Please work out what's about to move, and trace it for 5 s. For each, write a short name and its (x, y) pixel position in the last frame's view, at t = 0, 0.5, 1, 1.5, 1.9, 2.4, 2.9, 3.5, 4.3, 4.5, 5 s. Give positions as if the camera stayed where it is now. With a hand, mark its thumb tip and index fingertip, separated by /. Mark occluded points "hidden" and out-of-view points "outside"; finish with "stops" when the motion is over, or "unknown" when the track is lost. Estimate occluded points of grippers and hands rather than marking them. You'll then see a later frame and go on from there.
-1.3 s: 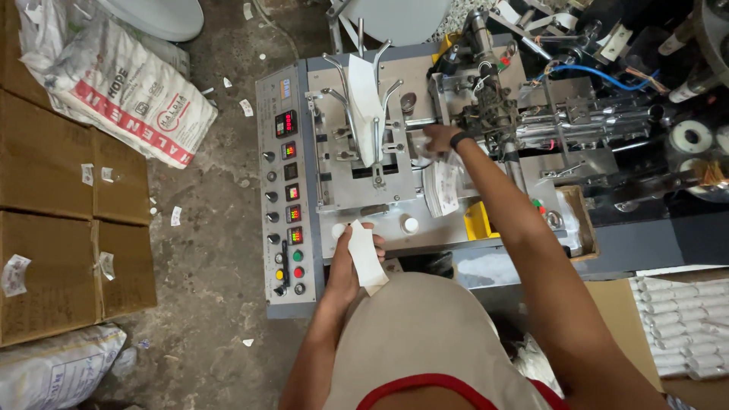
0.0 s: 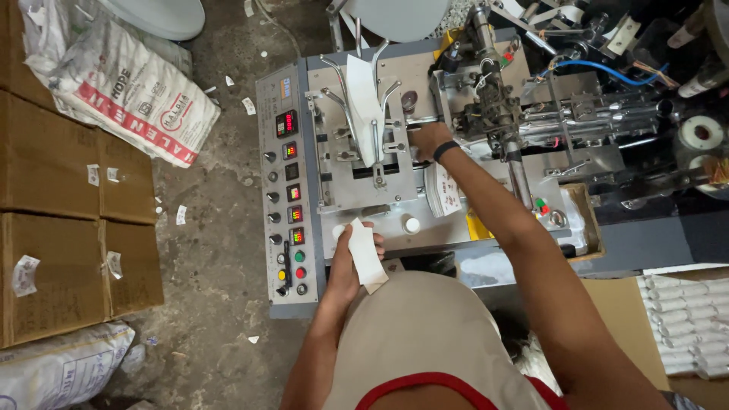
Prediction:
stack of white paper cup blanks: (366, 254) (366, 255) (370, 252) (354, 283) (353, 291) (372, 287) (375, 275) (369, 256) (294, 286) (312, 266) (365, 261)
single curved white paper cup blank: hidden (454, 173) (440, 264) (396, 290) hidden hidden hidden hidden hidden hidden hidden
single curved white paper cup blank: hidden hidden hidden hidden hidden hidden (415, 269) (379, 234) hidden hidden hidden
clear-handled screwdriver: hidden (460, 150) (456, 257) (409, 278) (400, 285) (393, 258) (435, 232) (415, 239) (406, 263) (401, 262) (384, 268)
left hand: (347, 226)/(370, 225) (348, 226)/(370, 225) (355, 227)/(376, 227) (336, 262)/(354, 260) (336, 270)/(354, 269) (370, 266)/(380, 267) (364, 248)/(383, 250) (345, 240)/(357, 229) (317, 258)/(305, 241) (319, 252)/(308, 239) (349, 246)/(345, 243)
right hand: (421, 157)/(417, 146) (452, 166)/(450, 145) (450, 265)/(445, 255) (399, 293)/(398, 281) (393, 289)/(400, 282) (383, 263)/(380, 258) (417, 242)/(419, 239) (401, 237)/(406, 226) (394, 272)/(392, 263) (391, 274)/(386, 266) (378, 287)/(375, 255)

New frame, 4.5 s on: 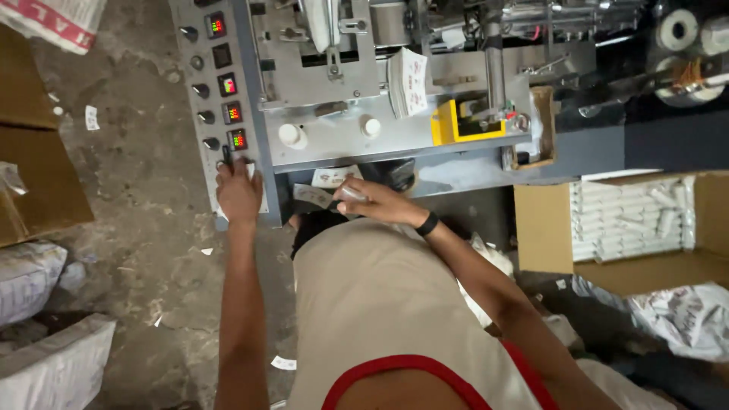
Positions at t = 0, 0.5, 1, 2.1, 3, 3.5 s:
stack of white paper cup blanks: (253, 194) (313, 194) (330, 186) (326, 179) (336, 128) outside
clear-handled screwdriver: (354, 195) (333, 206) (356, 188) (361, 188) (387, 163) (377, 170)
left hand: (260, 178)/(244, 161) (293, 174)/(289, 170) (322, 185)/(320, 187) (332, 180)/(332, 165) (337, 170)/(336, 170) outside
right hand: (342, 209)/(337, 198) (326, 228)/(322, 191) (355, 197)/(351, 173) (346, 210)/(351, 187) (364, 167)/(360, 168) (362, 177)/(357, 173)

